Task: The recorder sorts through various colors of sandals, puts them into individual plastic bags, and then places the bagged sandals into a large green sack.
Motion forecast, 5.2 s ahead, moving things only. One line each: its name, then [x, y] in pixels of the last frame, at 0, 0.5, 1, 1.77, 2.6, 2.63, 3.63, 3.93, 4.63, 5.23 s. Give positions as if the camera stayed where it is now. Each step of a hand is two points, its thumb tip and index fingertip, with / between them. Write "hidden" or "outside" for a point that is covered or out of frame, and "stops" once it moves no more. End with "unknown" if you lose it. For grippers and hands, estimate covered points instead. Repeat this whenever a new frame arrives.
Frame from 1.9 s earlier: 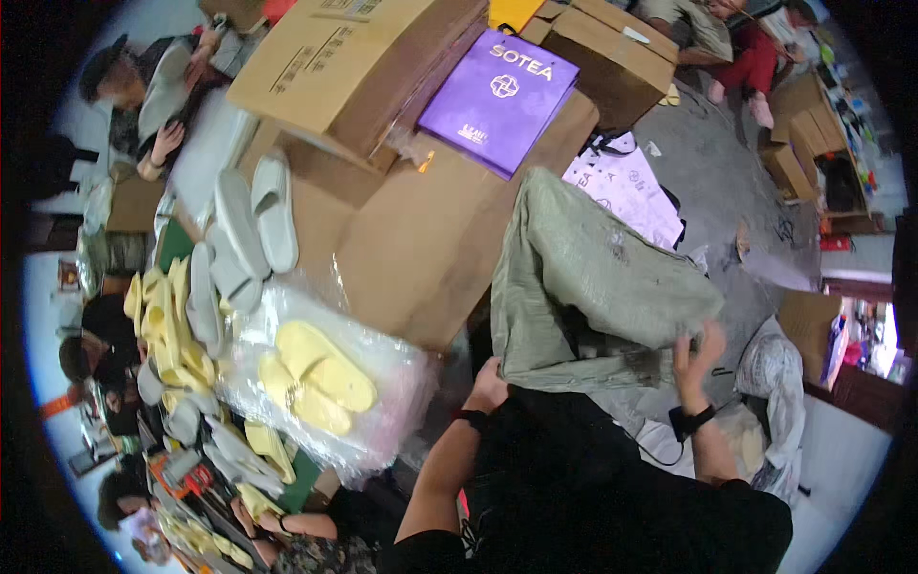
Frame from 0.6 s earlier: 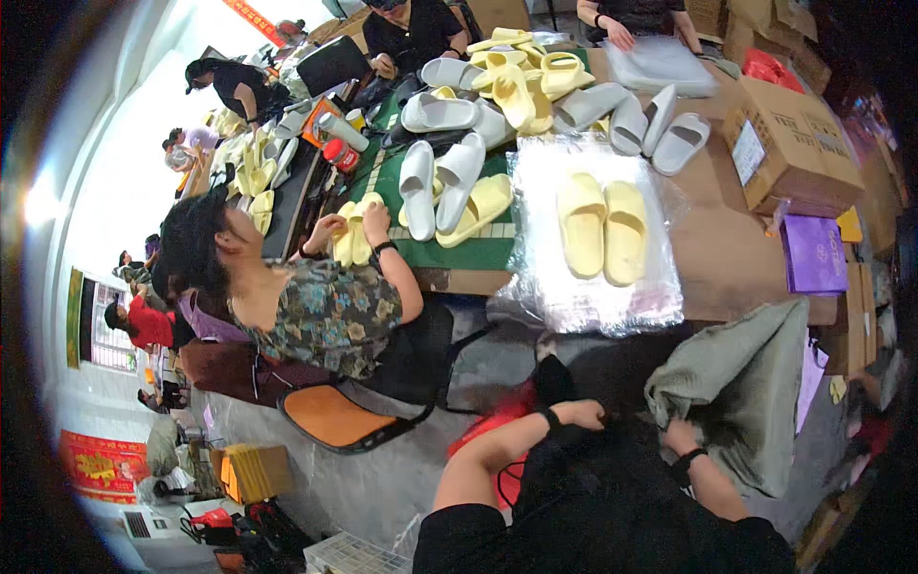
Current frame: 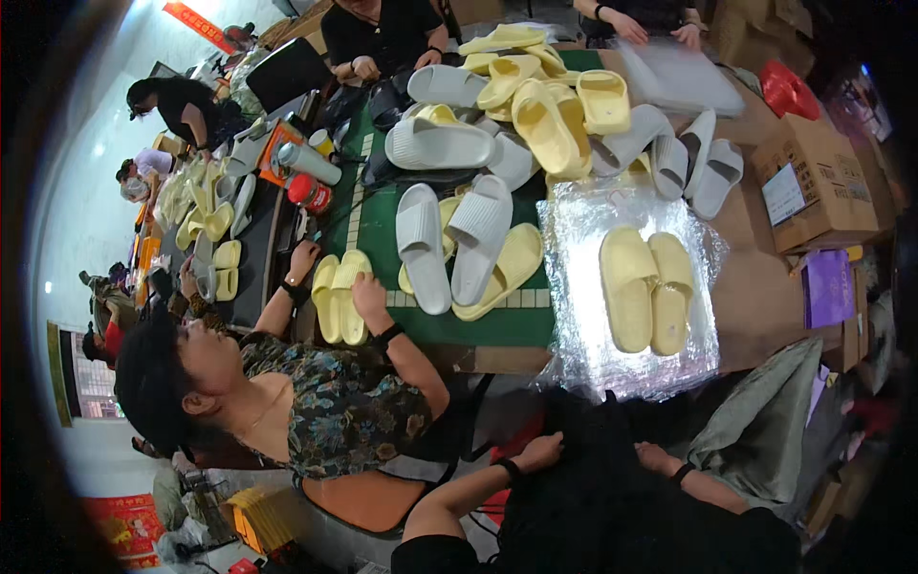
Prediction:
bagged pair of yellow sandals: [645, 290] [645, 290] [645, 290] [645, 290] [645, 290] [645, 290] [645, 290] [645, 290] [642, 283] [742, 276]
red plastic stool: [514, 466] [514, 466] [556, 451] [570, 472] [580, 466] [580, 462] [587, 397] [612, 432] hidden hidden
right hand: [631, 462]/[630, 456] [628, 446]/[627, 445] [552, 459]/[555, 454] [530, 463]/[531, 459] [560, 426]/[559, 422] [560, 423]/[559, 419] [583, 409]/[575, 402] [640, 421]/[632, 401] [636, 306]/[646, 296] [775, 295]/[781, 289]

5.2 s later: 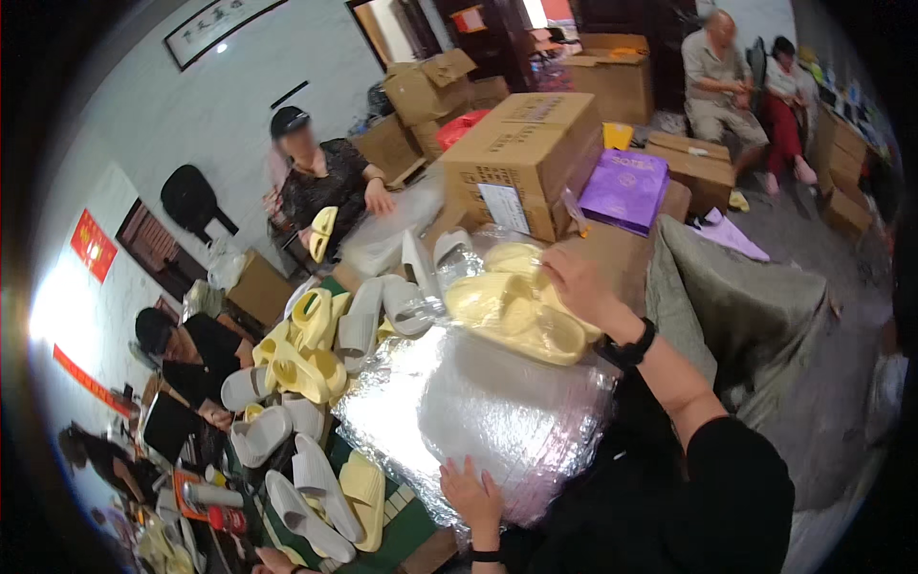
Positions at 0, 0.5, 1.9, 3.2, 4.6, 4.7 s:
bagged pair of yellow sandals: [519, 304] [563, 304] stops
gray sandal: [324, 485] [324, 485] [370, 448] [368, 457] [367, 469] [365, 470]
gray sandal: [304, 517] [304, 517] [304, 517] [304, 517] [324, 473] [321, 472]
left hand: [486, 473]/[467, 458] [488, 470]/[469, 457] [403, 490]/[366, 487] [479, 487]/[479, 471] [334, 487]/[300, 467] [337, 484]/[297, 460]
right hand: [549, 275]/[548, 265] [531, 443]/[518, 420] [548, 494]/[505, 476] [535, 473]/[503, 475] [529, 487]/[501, 477] [530, 486]/[501, 476]

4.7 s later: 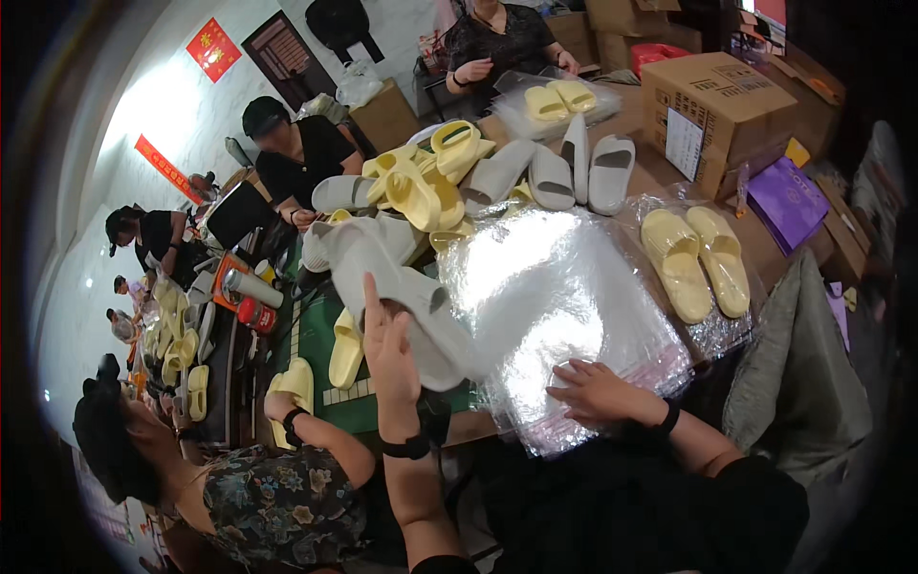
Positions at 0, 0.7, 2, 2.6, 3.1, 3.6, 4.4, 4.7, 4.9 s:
gray sandal: [438, 319] [595, 294] [604, 330] [583, 411] [622, 325] [604, 287] [603, 302] [622, 164] [663, 186]
gray sandal: [390, 301] [516, 310] [598, 407] [624, 450] [615, 400] [548, 323] [547, 313] [599, 182] [651, 205]
clear plastic bag: hidden hidden hidden [556, 304] [545, 314] [569, 321] [571, 313] [643, 177] [664, 199]
left hand: [405, 320]/[373, 278] [564, 313]/[522, 271] [567, 405]/[563, 374] [537, 374]/[538, 349] [559, 374]/[552, 342] [601, 417]/[627, 391] [608, 412]/[611, 389] [572, 394]/[566, 382] [538, 366]/[530, 352]
right hand: [570, 416]/[552, 391] [567, 420]/[550, 395] [660, 428]/[624, 378] [683, 439]/[638, 432] [640, 412]/[639, 379] [595, 344]/[589, 323] [587, 357]/[580, 311] [671, 197]/[666, 176] [686, 229]/[693, 203]

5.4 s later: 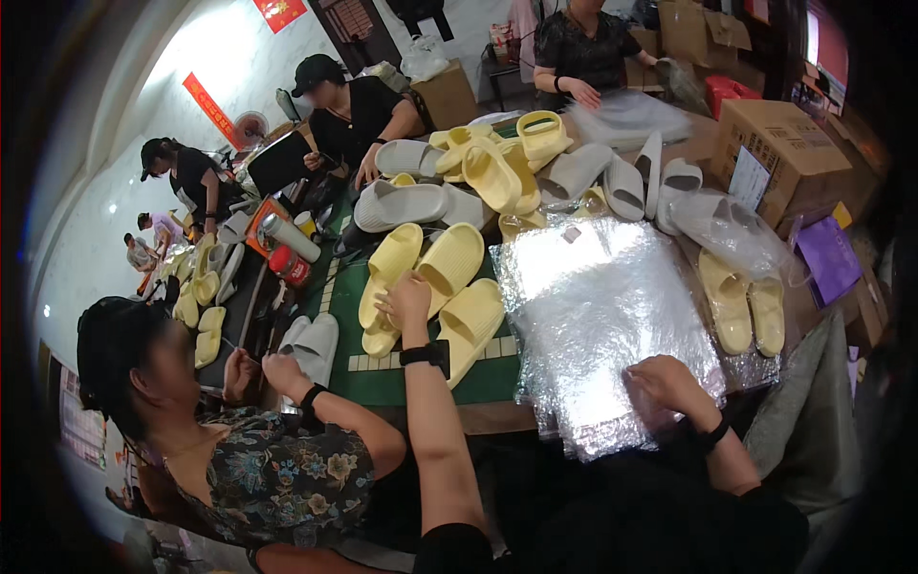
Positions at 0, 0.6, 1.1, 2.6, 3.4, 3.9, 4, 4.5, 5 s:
pair of yellow sandals: [420, 271] [432, 233] [626, 289] [667, 454] [662, 400] [636, 349] [633, 318] [628, 328] [669, 165]
clear plastic bag: hidden hidden hidden [620, 314] [628, 318] [617, 326] [620, 319] [621, 336] [688, 155]
left hand: [418, 284]/[416, 277] [456, 260]/[434, 244] [632, 325]/[623, 297] [579, 363]/[580, 352] [625, 379]/[628, 370] [623, 402]/[642, 371] [635, 413]/[659, 386] [592, 376]/[600, 355] [613, 396]/[624, 377]
right hand: [640, 382]/[634, 371] [630, 388]/[626, 377] [643, 424]/[634, 413] [681, 454]/[655, 447] [652, 414]/[654, 406] [631, 370]/[635, 358] [625, 348]/[627, 333] [623, 440]/[607, 399] [730, 159]/[731, 134]

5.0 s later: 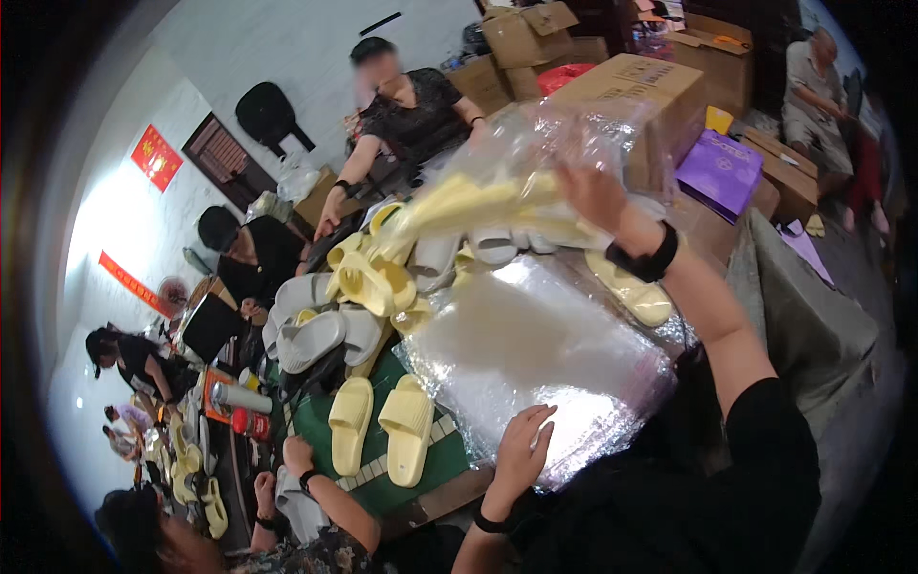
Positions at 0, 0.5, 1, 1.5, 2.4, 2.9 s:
pair of yellow sandals: [495, 208] [564, 217] [564, 216] [512, 260] [584, 202] [584, 202]
pair of yellow sandals: [379, 428] [379, 428] [391, 417] [383, 425] [528, 347] [565, 338]
clear plastic bag: [516, 184] [579, 208] [582, 211] [521, 234] [601, 201] [601, 201]
left hand: [553, 427]/[554, 407] [411, 423]/[385, 411] [399, 421]/[387, 407] [373, 422]/[370, 412] [519, 356]/[506, 331] [598, 447]/[608, 425]
right hand: [552, 168]/[543, 142] [633, 219]/[638, 199] [585, 230]/[592, 220] [549, 152]/[543, 166] [593, 367]/[586, 351] [553, 352]/[555, 332]

